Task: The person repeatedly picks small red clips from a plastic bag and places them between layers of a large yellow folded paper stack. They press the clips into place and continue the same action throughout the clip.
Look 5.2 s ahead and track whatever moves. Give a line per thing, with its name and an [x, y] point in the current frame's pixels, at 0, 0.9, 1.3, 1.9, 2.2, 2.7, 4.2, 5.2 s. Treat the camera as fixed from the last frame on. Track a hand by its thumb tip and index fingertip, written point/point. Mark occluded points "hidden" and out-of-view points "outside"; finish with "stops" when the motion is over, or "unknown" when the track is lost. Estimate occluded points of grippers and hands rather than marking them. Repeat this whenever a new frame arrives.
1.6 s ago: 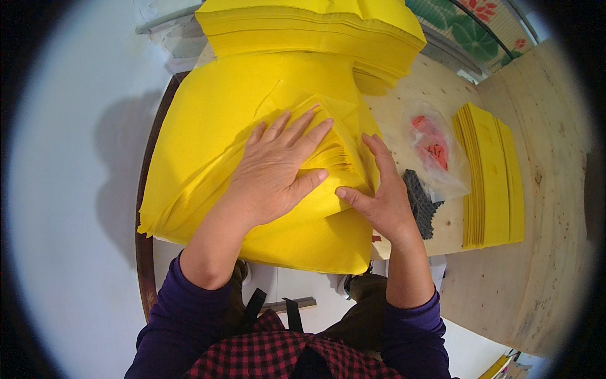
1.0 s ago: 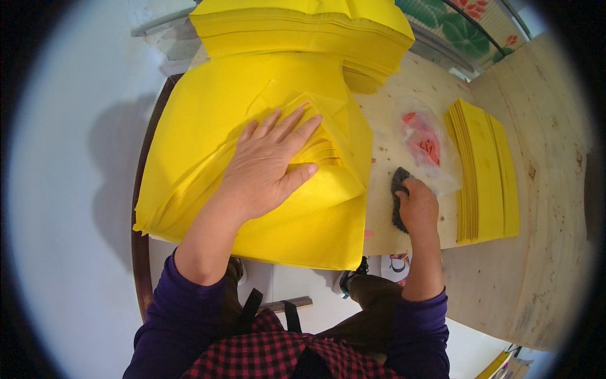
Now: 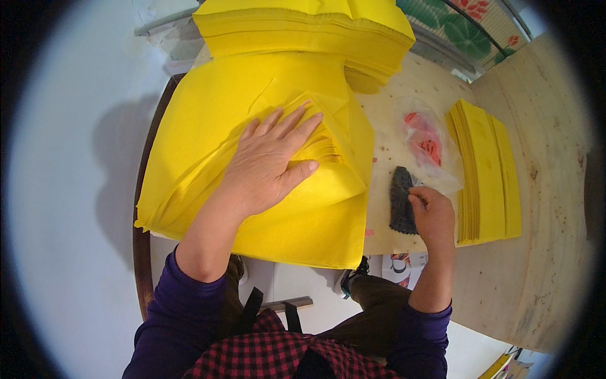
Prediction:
right hand: [410, 198]/[413, 188] [335, 196]/[362, 141] [339, 190]/[367, 136] [343, 194]/[369, 137] [340, 191]/[364, 138] [348, 177]/[369, 133] [431, 151]/[437, 152] [440, 146]/[443, 145]

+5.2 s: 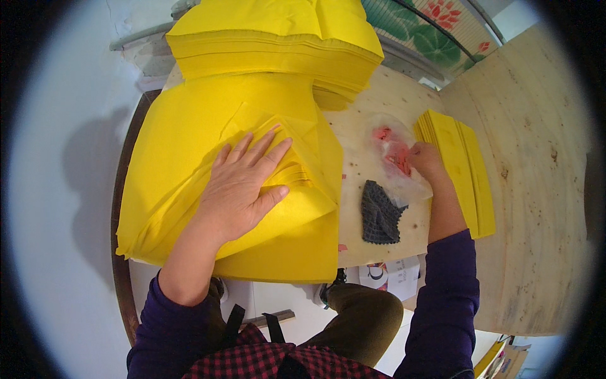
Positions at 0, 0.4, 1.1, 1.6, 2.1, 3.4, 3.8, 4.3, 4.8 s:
small red paper strip: hidden [416, 164] [329, 247] [330, 247] [341, 249] stops
right hand: [409, 155]/[412, 154] [424, 171]/[419, 166] [343, 245]/[344, 242] [343, 246]/[344, 241] [352, 237]/[354, 224] [313, 205]/[332, 154] [321, 217]/[338, 155] [310, 206]/[330, 153] [311, 198]/[332, 151]

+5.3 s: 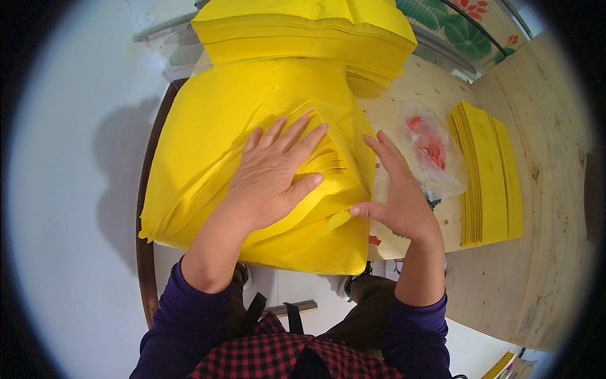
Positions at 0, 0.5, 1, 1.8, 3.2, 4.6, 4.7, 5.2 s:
dark gray knitted cloth: [432, 202] [432, 202] [432, 202] [432, 202] [432, 202] [432, 202] [432, 202] [405, 202]
right hand: [349, 209]/[367, 143] [342, 199]/[361, 141] [342, 193]/[364, 139] [344, 204]/[363, 145] [345, 213]/[362, 146] [349, 207]/[357, 171] [350, 209]/[359, 176] [400, 207]/[409, 197]

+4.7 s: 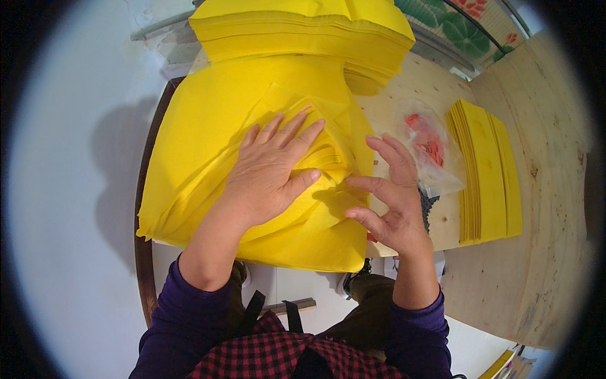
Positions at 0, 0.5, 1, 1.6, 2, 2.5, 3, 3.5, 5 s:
dark gray knitted cloth: [427, 206] [403, 199] [407, 203] [408, 206] [408, 192] stops
right hand: [348, 207]/[358, 173] [398, 205]/[408, 194] [410, 207]/[409, 200] [408, 204]/[412, 203] [416, 194]/[421, 195] [340, 187]/[362, 144] [354, 205]/[372, 145] [342, 202]/[361, 144] [352, 194]/[367, 170]

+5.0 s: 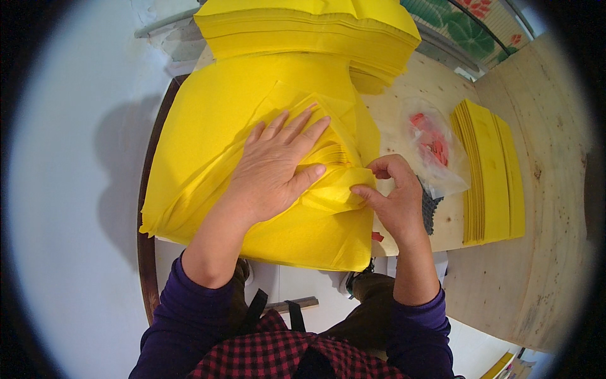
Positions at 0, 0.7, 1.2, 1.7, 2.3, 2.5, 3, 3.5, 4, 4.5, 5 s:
right hand: [357, 192]/[372, 168] [362, 182]/[373, 178] [370, 194]/[375, 186] [379, 230]/[374, 221] [376, 230]/[370, 222] [374, 231]/[367, 222] [360, 218]/[360, 213] [371, 266]/[368, 256] [356, 259]/[341, 232] [335, 261]/[328, 236] [322, 268]/[321, 231]

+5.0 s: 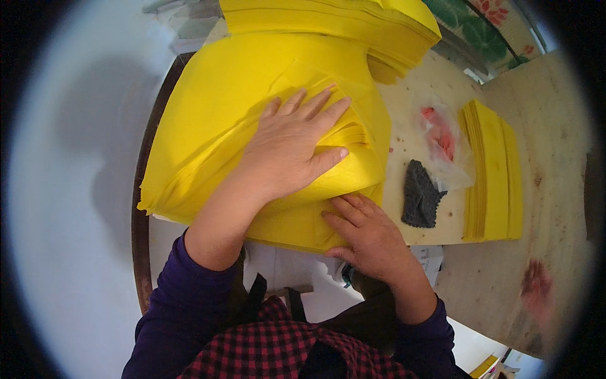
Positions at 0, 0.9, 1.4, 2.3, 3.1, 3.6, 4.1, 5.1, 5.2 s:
right hand: [328, 253]/[329, 215] [342, 240]/[355, 193] [330, 268]/[333, 217] [351, 170]/[383, 125] [356, 173]/[382, 124] [353, 168]/[380, 123] [352, 172]/[377, 127] [411, 192]/[419, 193] [413, 194]/[418, 192]

